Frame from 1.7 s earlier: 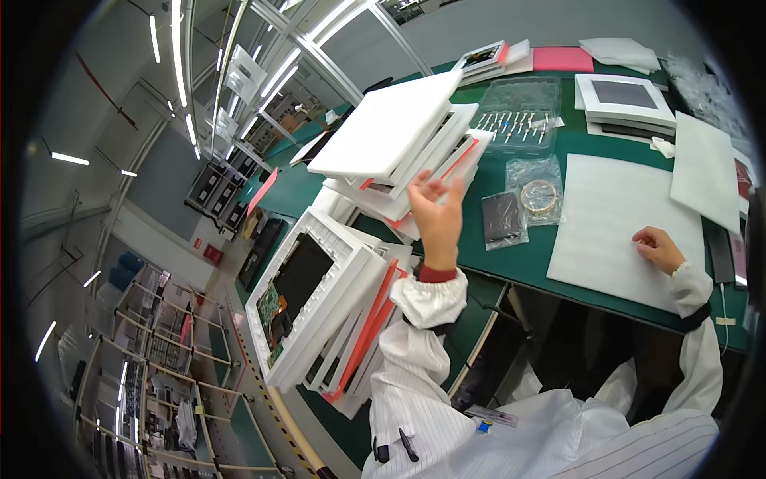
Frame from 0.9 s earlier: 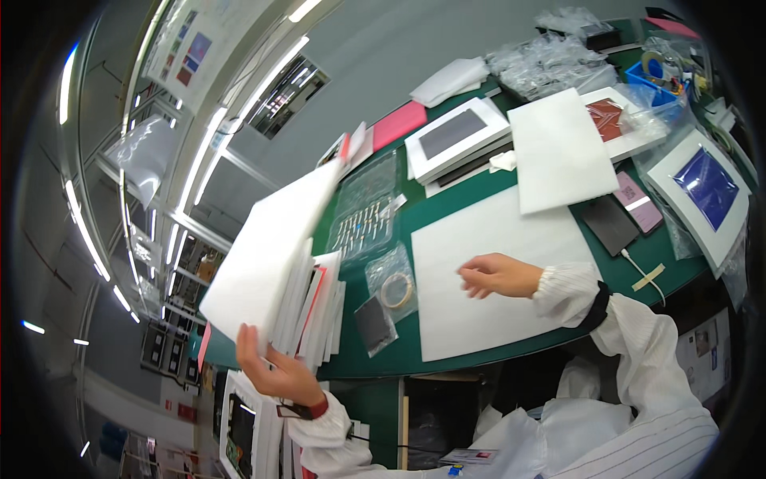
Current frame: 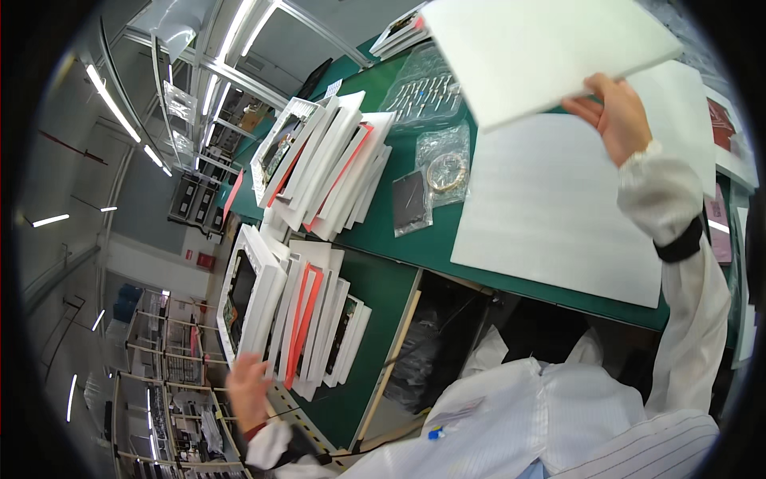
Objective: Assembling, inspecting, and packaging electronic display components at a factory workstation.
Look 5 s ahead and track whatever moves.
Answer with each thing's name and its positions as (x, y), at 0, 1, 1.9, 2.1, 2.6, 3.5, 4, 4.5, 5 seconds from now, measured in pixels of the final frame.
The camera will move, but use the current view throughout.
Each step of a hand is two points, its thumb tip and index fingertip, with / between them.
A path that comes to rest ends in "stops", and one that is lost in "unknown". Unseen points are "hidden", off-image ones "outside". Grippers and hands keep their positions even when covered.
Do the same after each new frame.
white foam sheet: (548, 53) (582, 47) stops
white display assembly with circuit boards: (285, 146) (299, 140) (267, 131) (303, 89) (548, 218) (570, 216) (568, 216) (556, 201) (552, 205)
left hand: (264, 362)/(253, 347) (274, 196)/(279, 202) (234, 192)/(244, 189) (245, 199)/(256, 193) (420, 194)/(448, 199) (486, 216)/(492, 212) (478, 217)/(486, 210) (536, 293)/(542, 282) (472, 235)/(469, 224)
right hand: (583, 80)/(580, 80) (590, 65)/(596, 76) (570, 75)/(570, 85) (526, 75)/(517, 98) (623, 255)/(595, 243) (576, 289)/(559, 300) (574, 288)/(557, 295) (637, 198)/(622, 204) (578, 136)/(587, 144)

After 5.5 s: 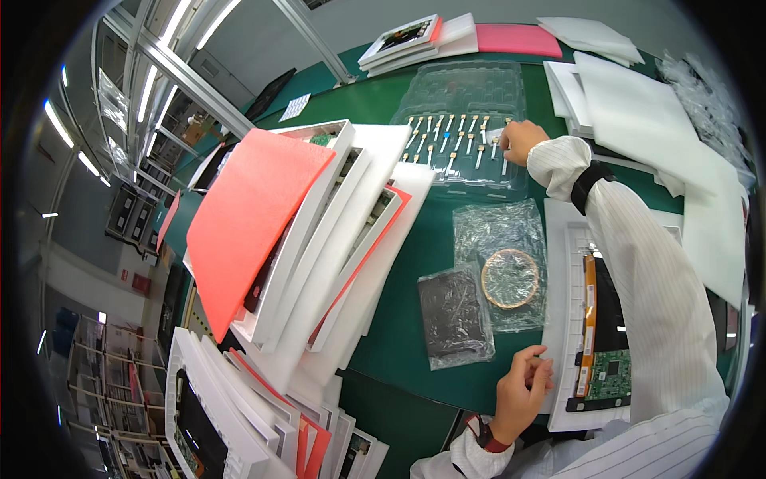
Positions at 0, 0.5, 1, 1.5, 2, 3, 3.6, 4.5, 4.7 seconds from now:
small white ribbon cable with blue tips: (494, 146) (501, 161) (619, 282) (663, 392) (635, 407) (677, 344) (675, 344) (671, 346) (659, 350)
left hand: (546, 363)/(542, 349) (550, 365)/(543, 350) (552, 384)/(543, 367) (537, 414)/(538, 409) (611, 415)/(614, 395) (543, 372)/(534, 350) (570, 363)/(571, 348) (612, 333)/(604, 335) (613, 328)/(604, 334)
right hand: (510, 154)/(508, 147) (506, 149)/(503, 141) (631, 260)/(623, 256) (677, 386)/(677, 381) (644, 414)/(646, 402) (676, 347)/(673, 349) (677, 344)/(672, 347) (673, 348)/(669, 351) (664, 350)/(661, 351)

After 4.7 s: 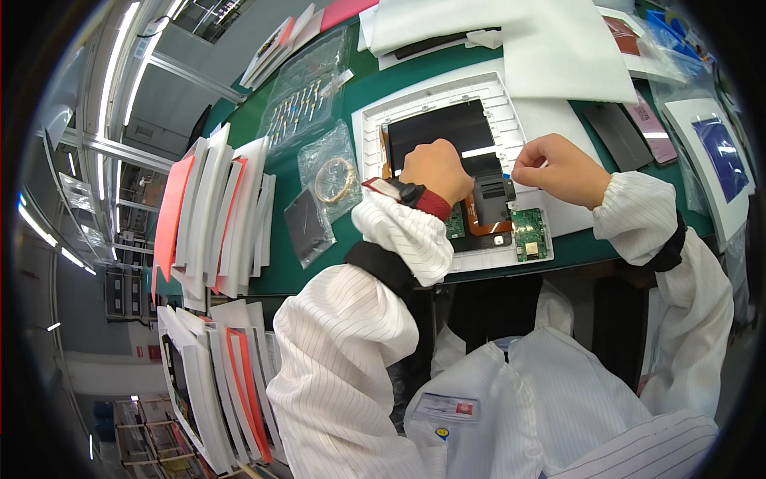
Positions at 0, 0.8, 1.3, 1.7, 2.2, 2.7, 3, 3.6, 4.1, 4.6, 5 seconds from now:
small white ribbon cable with blue tips: (510, 177) (451, 193) (449, 192) (450, 190) (446, 191) (445, 192) (443, 193) (439, 195) stops
left hand: (451, 181)/(440, 188) (428, 189)/(385, 157) (453, 196)/(391, 152) unknown
right hand: (518, 175)/(525, 180) (478, 192)/(484, 190) (479, 192)/(486, 191) (479, 191)/(485, 189) (475, 193)/(485, 191) (478, 190)/(485, 193) (480, 188)/(486, 191) (478, 188)/(485, 193) (477, 190)/(488, 189) (478, 194)/(485, 191) (481, 194)/(485, 191)

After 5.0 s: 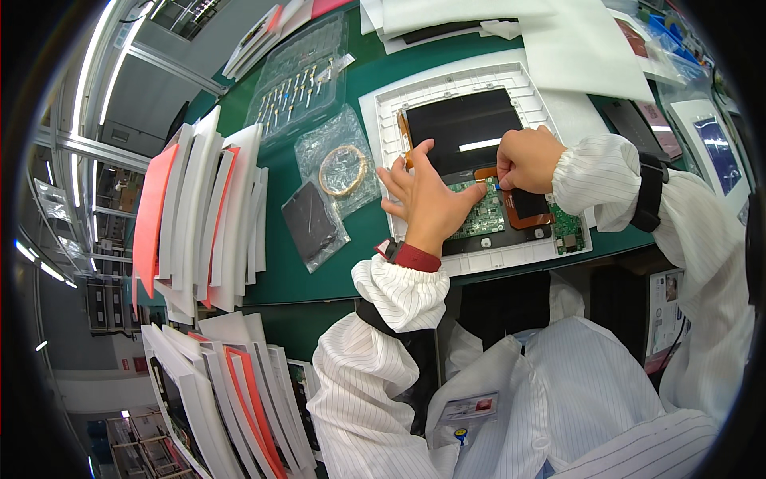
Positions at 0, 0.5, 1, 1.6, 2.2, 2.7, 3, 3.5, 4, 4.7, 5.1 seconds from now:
white display assembly with circuit boards: (473, 165) (473, 165) (473, 165) (473, 165) (473, 165) (473, 165) (474, 165) (497, 147) (527, 135) (515, 150) (515, 150)
small white ribbon cable with blue tips: (499, 187) (497, 185) (494, 185) (495, 186) (496, 175) (498, 166) stops
left hand: (480, 192)/(426, 149) (480, 191)/(428, 147) (481, 189)/(425, 146) (484, 192)/(427, 144) (478, 192)/(419, 144) (417, 198)/(369, 161) (390, 206)/(373, 176) (368, 204)/(359, 187) (325, 222)/(301, 203) (381, 347)/(377, 345) (387, 341)/(383, 341)
right hand: (508, 187)/(512, 184) (506, 183)/(509, 181) (503, 178)/(505, 180) (501, 176)/(504, 181) (499, 176)/(499, 179) (539, 123)/(554, 117) (541, 119)/(552, 113) (583, 94)/(567, 91) (598, 192)/(588, 173) (580, 290)/(570, 256) (569, 293)/(569, 273)

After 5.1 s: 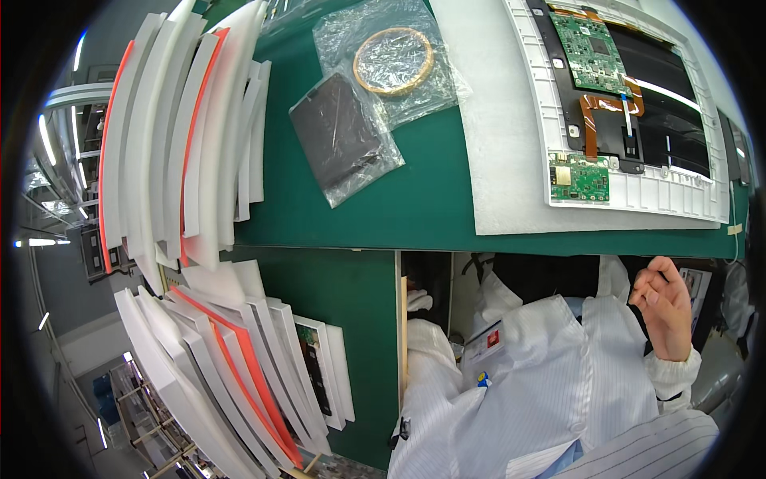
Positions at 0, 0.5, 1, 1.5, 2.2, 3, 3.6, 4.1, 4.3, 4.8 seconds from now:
clear plastic bag: hidden hidden hidden (493, 335) hidden (629, 149) (613, 126) hidden hidden hidden
black plastic back cover: hidden hidden hidden hidden (428, 433) (738, 261) (730, 198) hidden hidden hidden
left hand: (397, 272)/(393, 271) (396, 276)/(391, 275) (432, 349)/(427, 347) (464, 316)/(458, 320) (341, 341)/(347, 339) (669, 49)/(533, 87) outside/(535, 30) unknown
right hand: (653, 292)/(651, 264) (642, 294)/(641, 274) (555, 294)/(542, 279) (503, 314)/(493, 272) outside unknown

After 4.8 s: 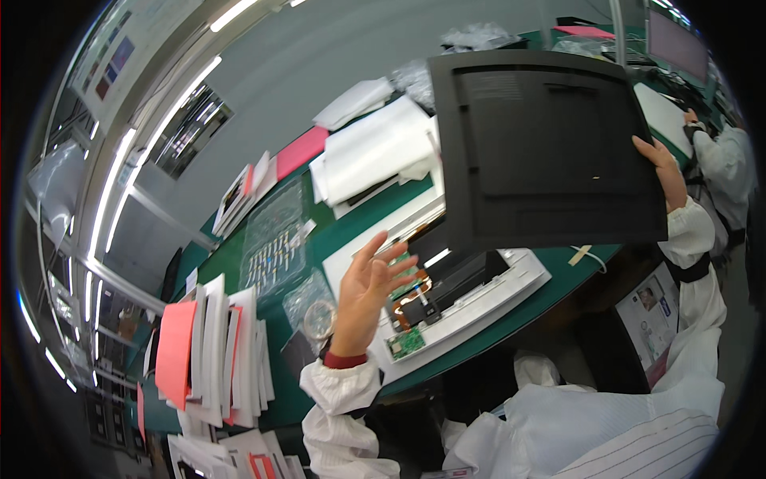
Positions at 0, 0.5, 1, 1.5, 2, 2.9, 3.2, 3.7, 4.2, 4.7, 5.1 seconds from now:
black plastic back cover: (548, 150) (418, 250) (455, 260) (444, 260) (446, 259) (433, 261) (432, 257) (428, 259) (431, 256) (437, 259) (438, 260)
left hand: (380, 259)/(385, 235) (348, 327)/(338, 323) (410, 344)/(419, 351) (400, 338)/(411, 346) (398, 338)/(408, 341) (381, 333)/(393, 331) (383, 328)/(387, 331) (385, 323)/(388, 321) (383, 334)/(374, 323) (402, 354)/(381, 335) (403, 356)/(383, 338)
right hand: (636, 137)/(623, 134) (496, 181)/(489, 192) (504, 209)/(505, 217) (495, 211)/(497, 220) (498, 203)/(497, 216) (394, 343)/(393, 345) (387, 340)/(399, 339) (389, 340)/(396, 338) (393, 332)/(398, 329) (396, 320)/(404, 310) (399, 325)/(402, 315)

